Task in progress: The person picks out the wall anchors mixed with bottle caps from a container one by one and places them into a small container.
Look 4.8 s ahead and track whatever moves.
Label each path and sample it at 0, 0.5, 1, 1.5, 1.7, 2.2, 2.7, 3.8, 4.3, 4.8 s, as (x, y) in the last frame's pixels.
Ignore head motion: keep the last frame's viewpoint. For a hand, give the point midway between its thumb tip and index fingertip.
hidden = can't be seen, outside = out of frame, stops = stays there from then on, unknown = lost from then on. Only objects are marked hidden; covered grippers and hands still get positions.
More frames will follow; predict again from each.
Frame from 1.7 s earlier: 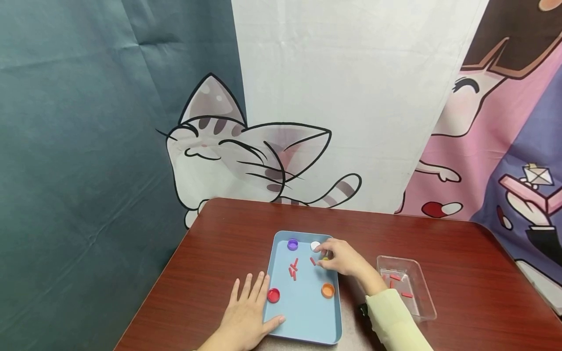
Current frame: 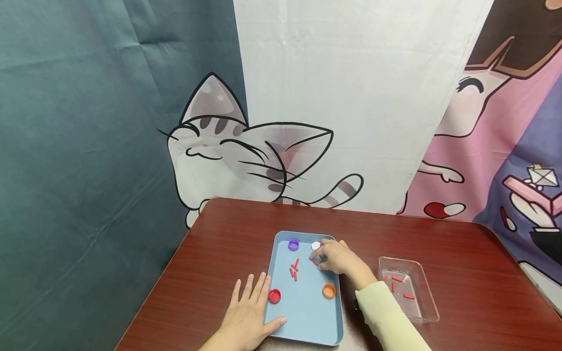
red wall anchor: (314, 261) (315, 262) (315, 260) (325, 259) (331, 260) (357, 263) (381, 266) (395, 288) stops
right hand: (314, 267) (314, 267) (315, 263) (325, 263) (332, 264) (358, 268) (381, 272) (405, 281) (386, 274) (362, 268)

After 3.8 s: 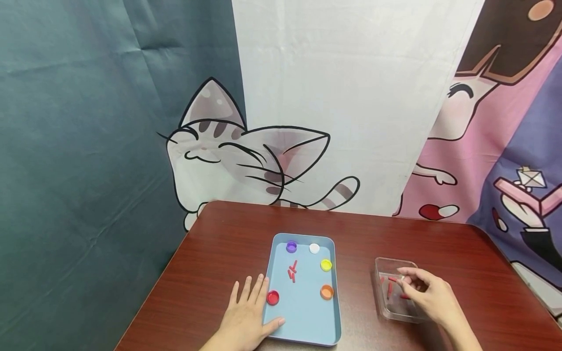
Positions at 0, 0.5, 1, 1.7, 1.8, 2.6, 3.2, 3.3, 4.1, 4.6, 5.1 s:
right hand: (401, 280) (382, 274) (359, 267) (336, 262) (332, 261) (310, 260) (300, 263) (299, 264) (294, 269) stops

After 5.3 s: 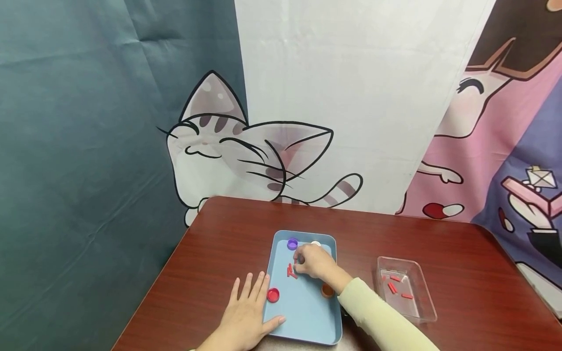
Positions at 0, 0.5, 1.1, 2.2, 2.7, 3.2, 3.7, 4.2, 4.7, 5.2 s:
red wall anchor: (295, 262) (303, 262) (319, 261) (347, 265) (371, 269) (389, 277) (398, 284) (388, 295) stops
right hand: (294, 266) (303, 266) (318, 268) (348, 270) (373, 274) (391, 283) (400, 289) (395, 286) (364, 277) (337, 274)

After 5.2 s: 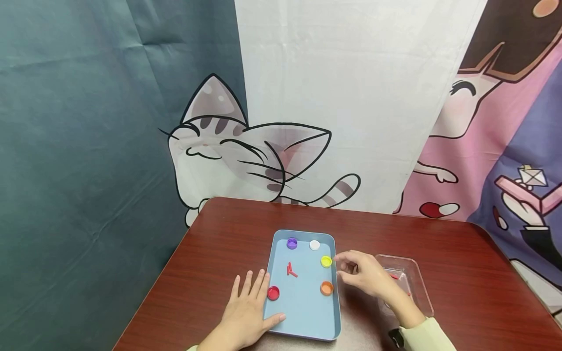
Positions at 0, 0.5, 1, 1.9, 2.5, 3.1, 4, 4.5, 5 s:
right hand: (336, 271) (318, 269) (304, 270) (294, 278) (294, 277) (293, 278) (297, 277) (293, 281) (293, 281)

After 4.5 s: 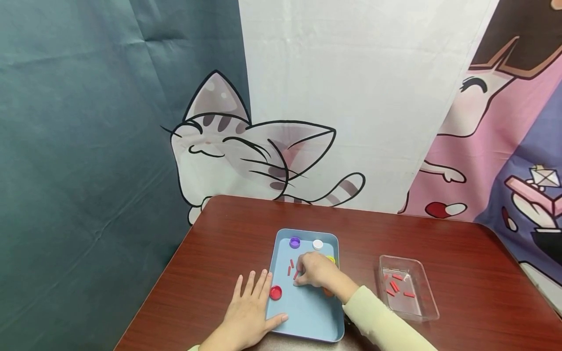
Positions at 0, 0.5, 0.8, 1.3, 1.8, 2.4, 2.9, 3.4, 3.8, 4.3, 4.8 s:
red wall anchor: (296, 277) (296, 277) (295, 277) (297, 274) (306, 270) (338, 272) (373, 276) (403, 278) (412, 279) (403, 294) (403, 294)
right hand: (296, 281) (296, 281) (296, 281) (296, 279) (307, 276) (339, 278) (374, 282) (405, 285) (414, 285) (417, 282) (406, 278)

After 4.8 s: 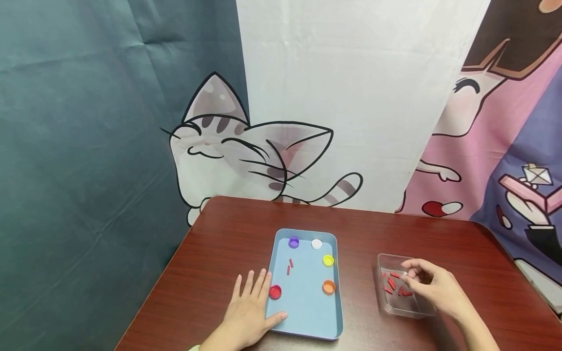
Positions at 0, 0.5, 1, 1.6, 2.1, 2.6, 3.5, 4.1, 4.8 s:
right hand: (404, 276) (368, 266) (341, 261) (317, 262) (303, 264) (294, 267) (289, 268) (291, 268) (299, 263)

